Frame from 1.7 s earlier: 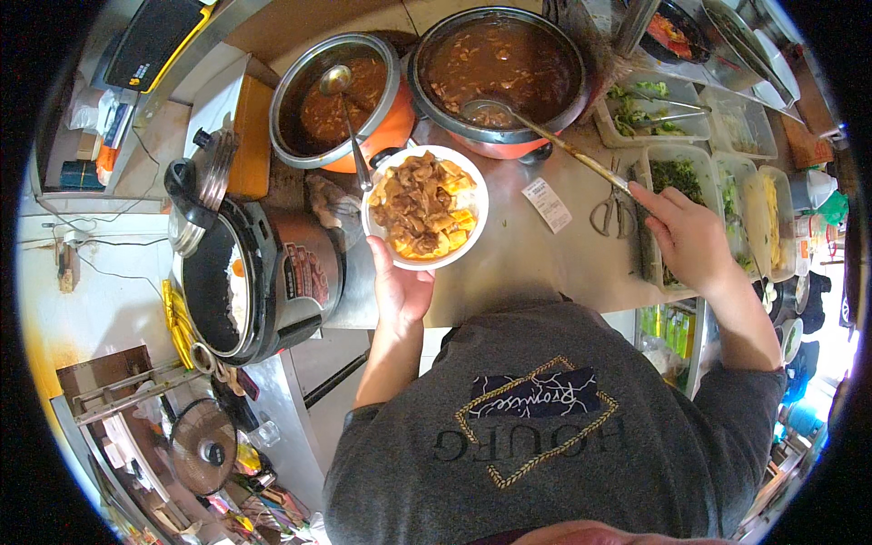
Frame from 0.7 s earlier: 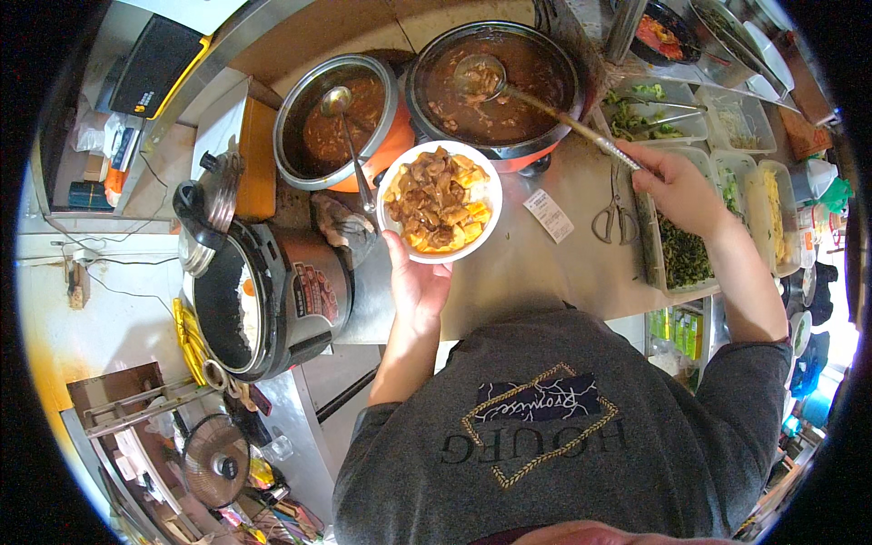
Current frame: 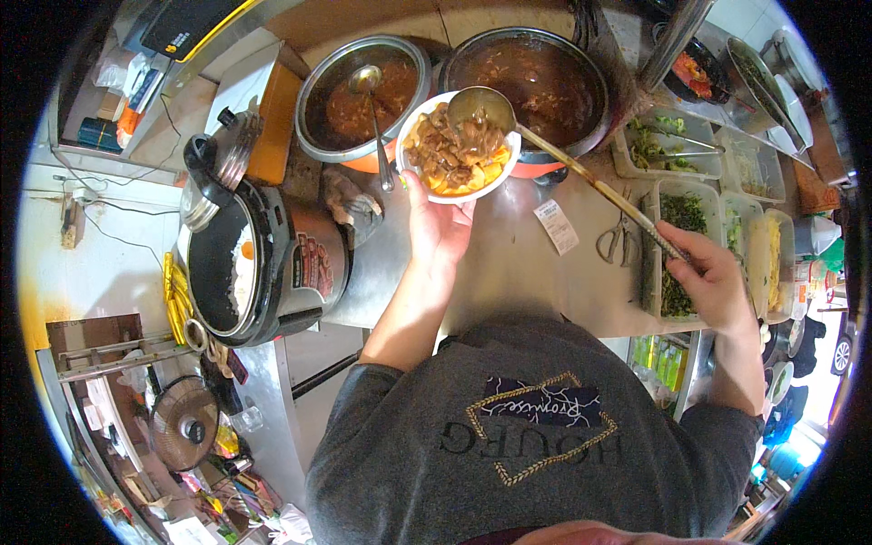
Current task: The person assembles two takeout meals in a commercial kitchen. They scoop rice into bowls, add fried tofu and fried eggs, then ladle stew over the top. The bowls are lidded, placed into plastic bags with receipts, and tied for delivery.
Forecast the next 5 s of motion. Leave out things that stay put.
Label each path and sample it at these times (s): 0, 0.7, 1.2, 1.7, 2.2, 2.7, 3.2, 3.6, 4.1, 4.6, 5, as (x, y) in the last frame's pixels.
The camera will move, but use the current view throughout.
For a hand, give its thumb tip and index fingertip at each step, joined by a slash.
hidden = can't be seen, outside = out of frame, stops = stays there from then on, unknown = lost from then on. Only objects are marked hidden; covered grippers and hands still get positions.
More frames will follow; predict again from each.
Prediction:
white takeout bowl of tofu and stew: (458, 147) (475, 175) (476, 278) (491, 265) (496, 265) (495, 267) (497, 270) (406, 398) (365, 523) (307, 509) (283, 491)
long-handled metal ladle: (565, 161) (579, 113) (597, 134) (597, 134) (597, 134) (597, 134) (597, 134) hidden hidden hidden hidden
clear plastic bowl lid: hidden hidden hidden (831, 171) (495, 261) (494, 264) (497, 269) (404, 398) (364, 523) (306, 510) (283, 491)
paper order receipt: (556, 226) (556, 226) (556, 226) (556, 226) (556, 226) (556, 226) (555, 218) (483, 262) (329, 455) (270, 463) (269, 469)
left hand: (403, 173)/(434, 151) (418, 210)/(445, 181) (434, 293)/(449, 282) (432, 276)/(446, 270) (440, 261)/(454, 259) (492, 273)/(476, 242) (485, 276)/(473, 271) (401, 402)/(411, 383) (372, 524)/(375, 513) (315, 510)/(320, 501) (292, 492)/(295, 485)
right hand: (672, 263)/(662, 220) (630, 170)/(622, 147) (792, 121)/(793, 123) (807, 167)/(809, 165) (511, 235)/(519, 221) (501, 247)/(501, 222) (564, 223)/(576, 202) (490, 257)/(485, 246) (323, 448)/(315, 443) (273, 457)/(266, 457) (253, 474)/(251, 476)

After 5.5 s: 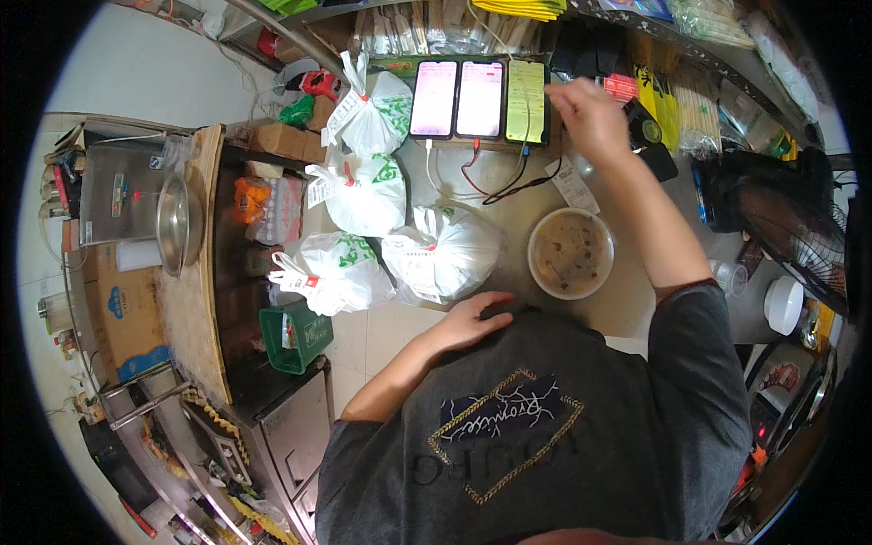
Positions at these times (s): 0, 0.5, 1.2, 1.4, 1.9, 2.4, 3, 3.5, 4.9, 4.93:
white takeout bowl of tofu and stew: (571, 253) (571, 253) (571, 253) (571, 253) (571, 253) (571, 253) (571, 253) (571, 253) (593, 279) (582, 281)
clear plastic bowl lid: (571, 253) (571, 253) (571, 253) (571, 253) (571, 253) (571, 253) (571, 253) (571, 253) (593, 278) (582, 280)
white plastic bag with green print: hidden hidden outside hidden (426, 238) (514, 260) (621, 324) (570, 352) (530, 282) (520, 281)
left hand: (508, 316)/(508, 292) (512, 300)/(517, 266) (495, 212)/(508, 156) (308, 38)/outside (404, 258)/(407, 241) (550, 292)/(546, 277) (543, 288)/(578, 263) (471, 341)/(478, 318) (498, 269)/(495, 267) (505, 264)/(500, 265)
right hand: (553, 98)/(552, 92) outside outside outside (530, 182)/(523, 179) (562, 284)/(571, 278) (647, 304)/(659, 283) (639, 298)/(629, 281) (634, 266)/(632, 242) (618, 267)/(616, 243)

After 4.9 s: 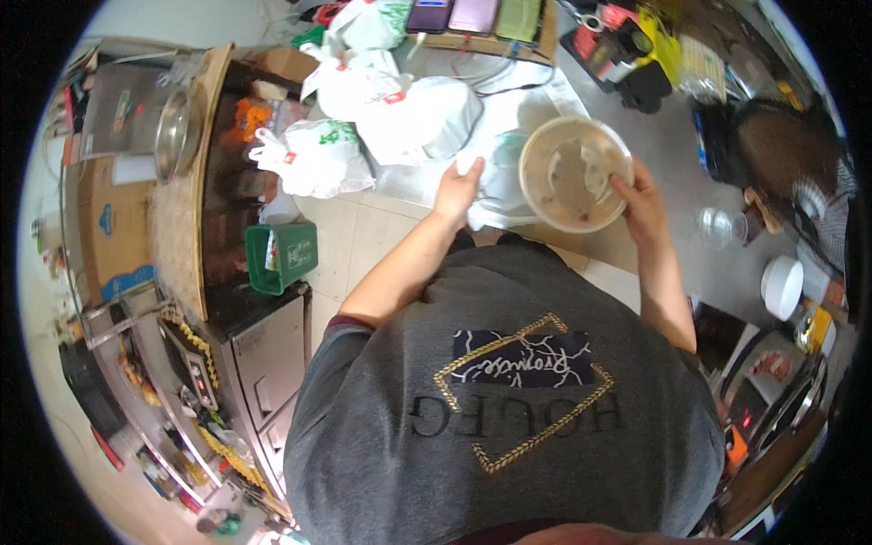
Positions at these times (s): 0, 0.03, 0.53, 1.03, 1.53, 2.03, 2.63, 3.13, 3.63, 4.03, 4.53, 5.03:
white takeout bowl of tofu and stew: (575, 174) (564, 177) (523, 171) (523, 171) (523, 171) (523, 171) (523, 171) (523, 171) (523, 171) (523, 171) (523, 171) hidden
clear plastic bowl lid: (575, 173) (564, 176) (524, 170) (524, 170) (524, 170) (524, 170) (524, 170) (524, 170) (524, 170) (524, 170) (524, 170) hidden
white plastic bag with green print: (507, 170) (496, 170) (482, 178) (482, 178) (482, 178) (482, 178) (482, 178) (482, 178) (482, 178) (482, 178) (482, 178) (510, 168)
clear lidded soup container: hidden hidden hidden hidden (182, 88) (182, 88) (196, 84) (214, 79) (212, 75) (197, 132) (363, 176) (540, 169)
left hand: (477, 162)/(476, 167) (485, 160)/(482, 166) (357, 222)/(369, 217) (213, 234)/(217, 229) (200, 192)/(200, 197) (201, 185)/(201, 186) (197, 186)/(198, 185) (198, 182)/(199, 183) (201, 163)/(201, 163) (198, 147)/(202, 141) (238, 191)/(258, 176) (484, 181)/(486, 179)
right hand: (622, 176)/(621, 155) (605, 176)/(605, 155) (570, 101)/(570, 74) (202, 133)/(206, 127) (215, 68)/(220, 64) (227, 57)/(232, 55) (217, 82)/(220, 76) (236, 72)/(240, 66) (234, 68)/(239, 58) (219, 132)/(227, 114) (390, 211)/(422, 184) (561, 203)/(576, 183)

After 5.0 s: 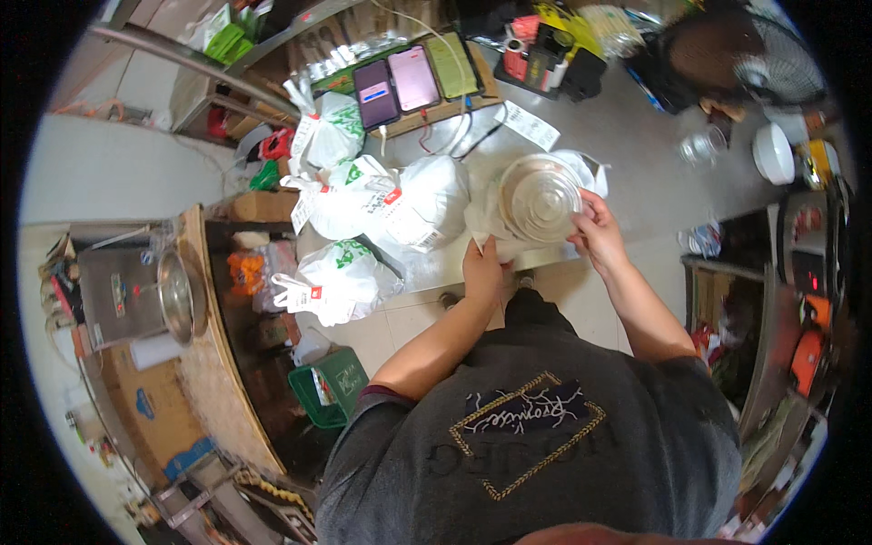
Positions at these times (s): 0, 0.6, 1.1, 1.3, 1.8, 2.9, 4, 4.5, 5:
white plastic bag with green print: (525, 211) (493, 188) (479, 189) (497, 184) (543, 177) (541, 193) (546, 196) (541, 202) (533, 204)
wrapped chopstick packet: hidden hidden (366, 33) (376, 35) (562, 203) hidden hidden hidden hidden
left hand: (498, 235)/(497, 232) (521, 233)/(528, 209) (513, 241)/(519, 230) (515, 235)/(516, 228) (538, 228)/(541, 213) (566, 229)/(568, 214) (516, 239)/(512, 239) (482, 241)/(476, 245) (508, 246)/(501, 215)
right hand: (572, 217)/(574, 193) (410, 82)/(422, 80) (362, 41)/(381, 41) (403, 43)/(402, 42) (581, 191)/(572, 186) (556, 214)/(548, 196) (548, 166)/(548, 164) (553, 156)/(546, 157) (541, 195)/(519, 183)

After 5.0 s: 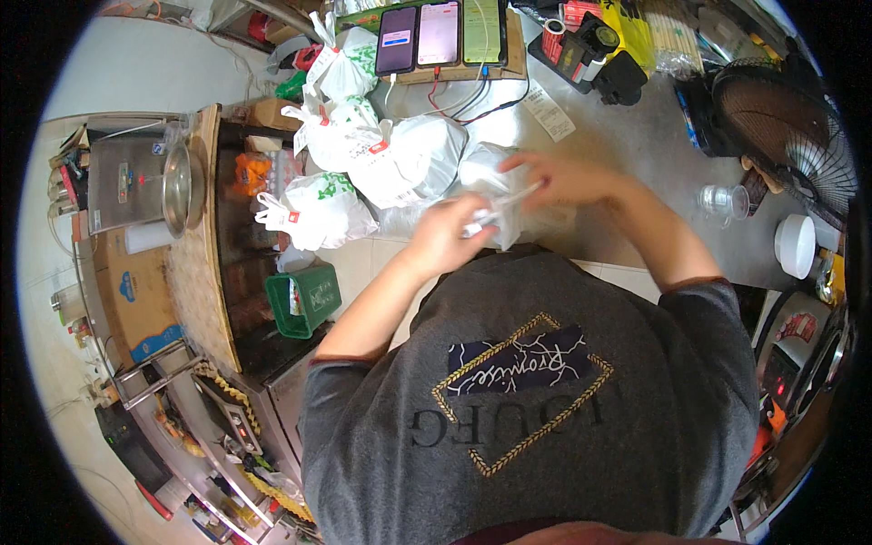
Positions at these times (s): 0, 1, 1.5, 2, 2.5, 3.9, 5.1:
paper order receipt: (549, 112) (456, 177) (462, 181) (464, 151) (573, 270) (554, 122) hidden
white plastic bag with green print: (507, 195) (518, 199) (518, 199) (518, 199) (517, 199) (523, 168) hidden
strip of red tape: hidden hidden (579, 76) (520, 140) (593, 241) (573, 128) hidden
left hand: (481, 224)/(483, 193) (448, 161)/(463, 150) (427, 154)/(453, 141) (492, 160)/(488, 139) (506, 214)/(495, 188) (514, 149)/(512, 141) (199, 288)/(201, 285)
right hand: (531, 185)/(516, 165) (597, 43)/(604, 24) (568, 84)/(578, 86) (507, 151)/(523, 123) (581, 259)/(589, 250) (547, 142)/(550, 132) (154, 181)/(148, 176)

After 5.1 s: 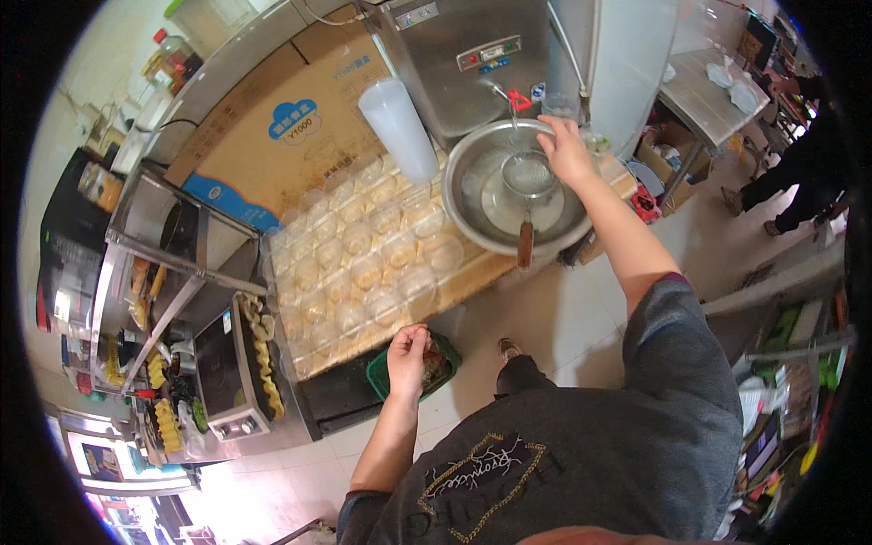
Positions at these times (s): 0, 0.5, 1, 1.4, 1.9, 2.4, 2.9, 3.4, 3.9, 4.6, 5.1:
large steel basin: (518, 187) (518, 187) (523, 199) (528, 212) (409, 263) (250, 361) (212, 368) (210, 357) stops
mesh strainer with wooden handle: (529, 177) (529, 177) (530, 184) (534, 194) (407, 225) (244, 334) (207, 352) (204, 340) stops
red tap handle: (519, 99) (512, 85) (508, 82) (508, 82) (508, 82) (508, 82) (508, 82) (508, 82) hidden hidden hidden
left hand: (423, 329)/(427, 328) (441, 217)/(434, 216) (447, 199)/(444, 212) (445, 223)/(448, 234) (326, 296)/(335, 299) (203, 382)/(215, 383) (188, 392)/(198, 394) (186, 375)/(193, 377) (175, 388)/(184, 382) (296, 475)/(301, 478) (290, 466)/(298, 469)
right hand: (544, 138)/(544, 120) (527, 99)/(526, 86) (595, 209)/(600, 206) (616, 208)/(618, 204) (535, 188)/(532, 180) (316, 282)/(321, 272) (243, 319)/(248, 313) (237, 317)/(242, 311) (261, 399)/(260, 369) (268, 416)/(265, 411) (270, 404)/(287, 405)

